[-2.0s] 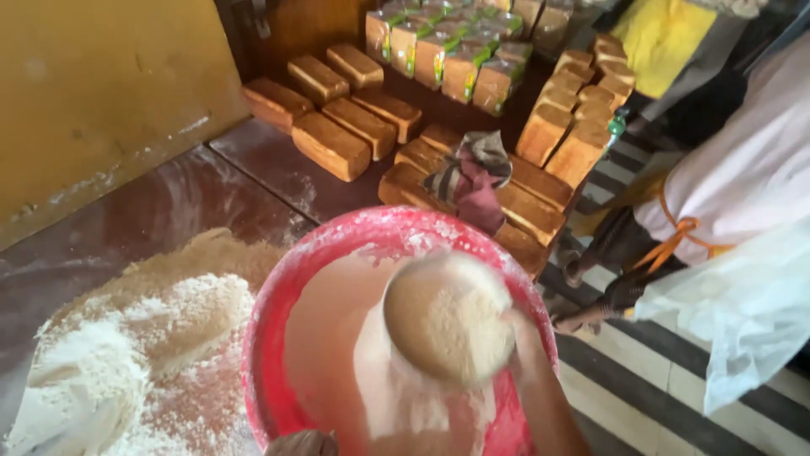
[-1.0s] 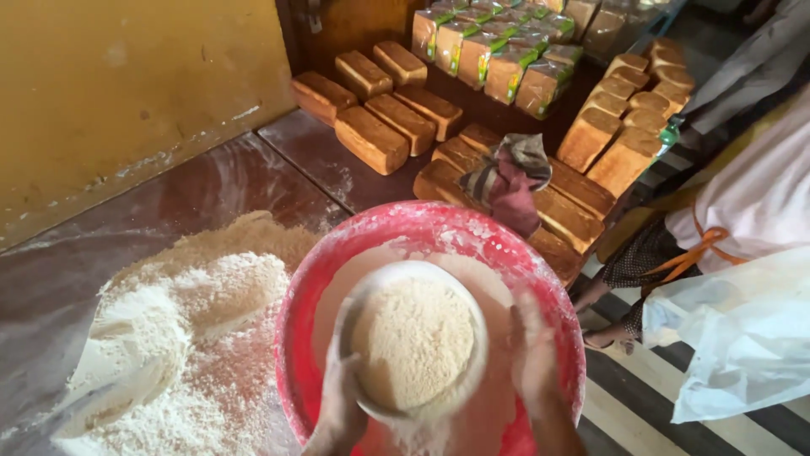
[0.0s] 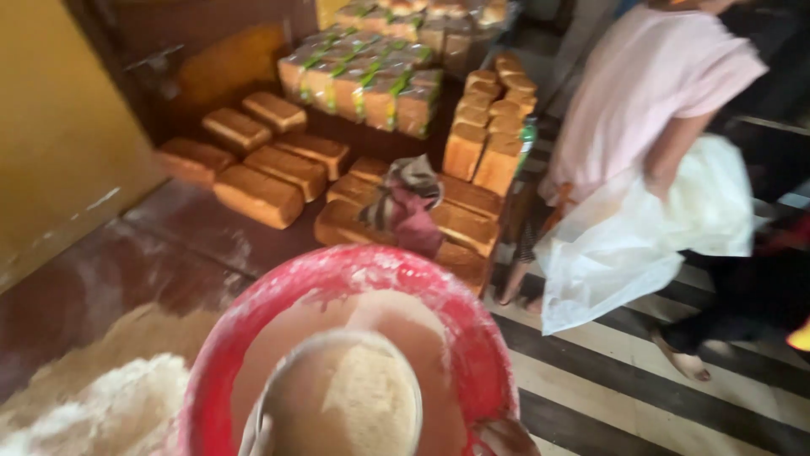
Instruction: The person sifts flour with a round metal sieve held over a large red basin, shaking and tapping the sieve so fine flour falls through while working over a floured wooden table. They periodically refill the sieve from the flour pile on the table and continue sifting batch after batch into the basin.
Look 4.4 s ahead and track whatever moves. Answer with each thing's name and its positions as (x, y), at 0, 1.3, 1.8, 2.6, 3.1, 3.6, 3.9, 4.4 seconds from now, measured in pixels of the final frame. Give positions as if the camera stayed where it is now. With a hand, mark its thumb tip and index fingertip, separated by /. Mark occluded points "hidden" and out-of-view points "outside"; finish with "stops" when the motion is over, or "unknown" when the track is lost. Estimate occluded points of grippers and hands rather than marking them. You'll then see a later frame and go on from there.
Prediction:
round metal sieve: hidden (350, 424) (323, 399) (310, 389) (310, 379) (410, 348) (390, 360) (393, 433)
right hand: (483, 437)/(480, 417) (489, 445)/(492, 422) (494, 435)/(498, 409) (502, 417)/(506, 428) (492, 440)/(489, 407) (459, 361)/(451, 338) (438, 400)/(440, 369) (440, 358)/(415, 354)

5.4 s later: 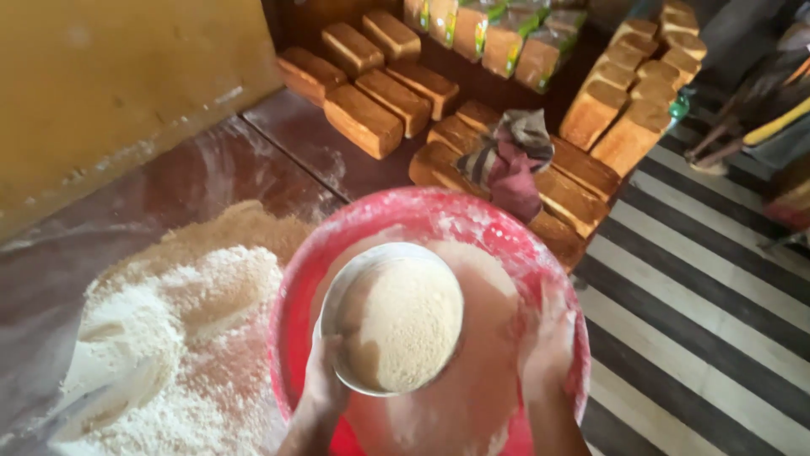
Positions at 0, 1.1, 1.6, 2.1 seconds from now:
round metal sieve: (391, 319) (442, 373) (400, 351) (426, 377)
left hand: (339, 344)/(343, 316) (360, 373)/(366, 348) (341, 373)/(338, 343) (344, 359)/(335, 331)
right hand: (567, 309)/(541, 281) (495, 333)/(474, 323) (533, 339)/(514, 325) (571, 362)/(555, 346)

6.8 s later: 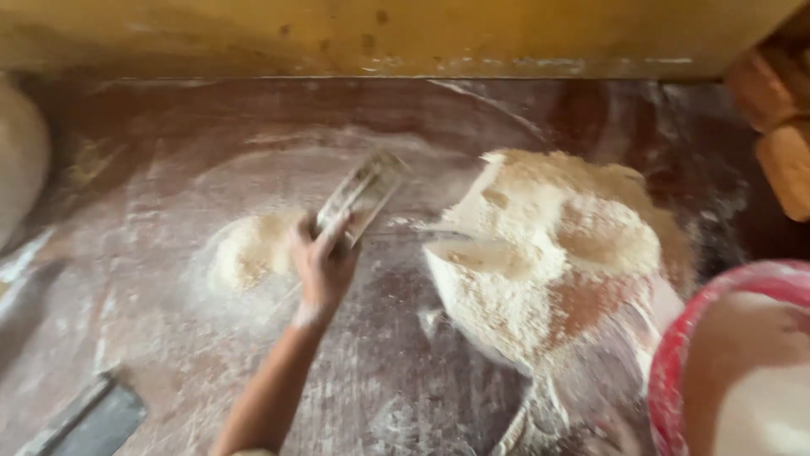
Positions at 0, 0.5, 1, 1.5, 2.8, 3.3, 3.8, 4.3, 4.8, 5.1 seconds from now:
round metal sieve: (362, 199) (466, 388) (365, 303) (478, 257) (483, 263) (487, 259) (478, 264) (479, 269) (472, 269) (482, 298)
left hand: (356, 234)/(348, 216) (417, 364)/(417, 342) (357, 322)/(342, 293) (472, 300)/(442, 253) (463, 288)/(424, 258) (472, 285)/(437, 245) (455, 287)/(419, 258) (458, 290)/(421, 260) (447, 289)/(416, 263) (445, 324)/(428, 293)

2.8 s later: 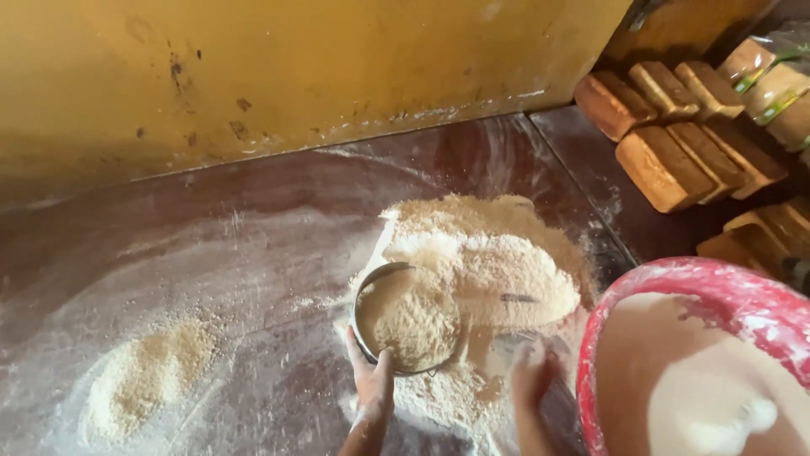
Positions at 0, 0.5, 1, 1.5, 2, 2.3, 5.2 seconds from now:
round metal sieve: (406, 318) (405, 315) (401, 321) (402, 325) (394, 328) (406, 360) outside
left hand: (390, 351)/(347, 328) (396, 347)/(352, 314) (381, 352)/(340, 329) (385, 355)/(343, 331) (371, 358)/(338, 336) (372, 399)/(353, 367) unknown
right hand: (523, 336)/(533, 328) (468, 283)/(451, 277) (446, 277)/(438, 272) (463, 268)/(458, 260) (446, 293)/(451, 274) (463, 378)/(491, 355) outside

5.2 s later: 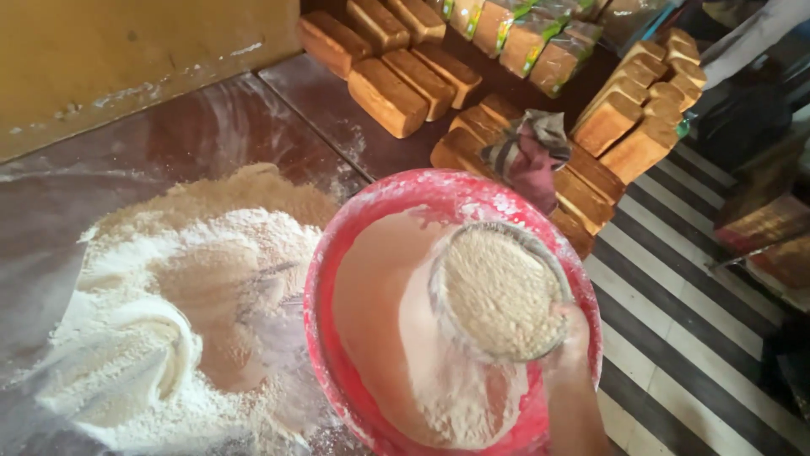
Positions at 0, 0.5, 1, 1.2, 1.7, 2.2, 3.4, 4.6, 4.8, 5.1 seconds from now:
round metal sieve: (500, 291) (510, 291) (524, 302) (489, 310) (480, 315) (478, 299) (478, 300) (471, 304) (463, 311) (465, 306)
right hand: (557, 302)/(539, 279) (570, 309)/(550, 281) (582, 322)/(554, 290) (557, 319)/(534, 301) (485, 366)/(462, 331) (482, 328)/(471, 305) (472, 308)/(448, 293) (461, 329)/(431, 317) (474, 323)/(444, 305) (476, 275)/(460, 263)

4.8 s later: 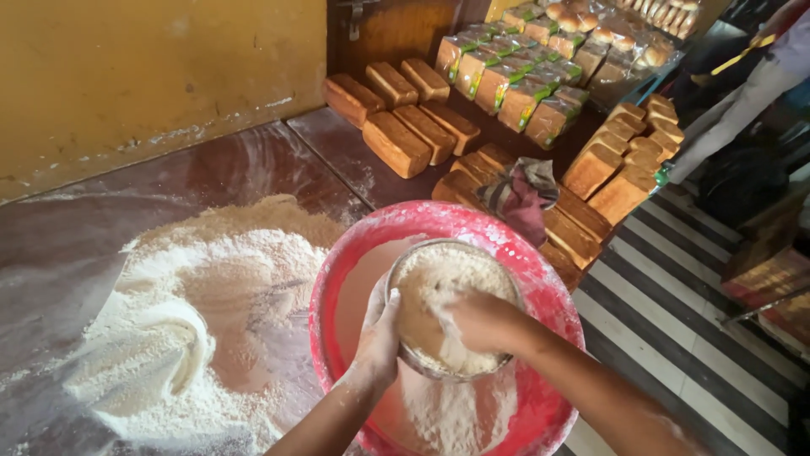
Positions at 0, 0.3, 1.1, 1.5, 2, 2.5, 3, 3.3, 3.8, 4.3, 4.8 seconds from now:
round metal sieve: (453, 310) (454, 307) (457, 314) (465, 313) (465, 304) (469, 306) (462, 309) (462, 310) (458, 306) (462, 310) (462, 311)
left hand: (394, 292)/(395, 272) (393, 291)/(394, 270) (396, 300)/(395, 280) (405, 298)/(405, 276) (409, 289)/(408, 269) (412, 289)/(410, 269) (404, 293)/(407, 272) stops
right hand: (464, 324)/(438, 309) (465, 280)/(452, 270) (428, 327)/(414, 298) (451, 331)/(435, 323) (460, 317)/(440, 307) (465, 320)/(436, 309) (459, 321)/(438, 311) (451, 318)/(440, 305) (477, 328)/(444, 316) (468, 320)/(445, 309) (466, 332)/(440, 329)

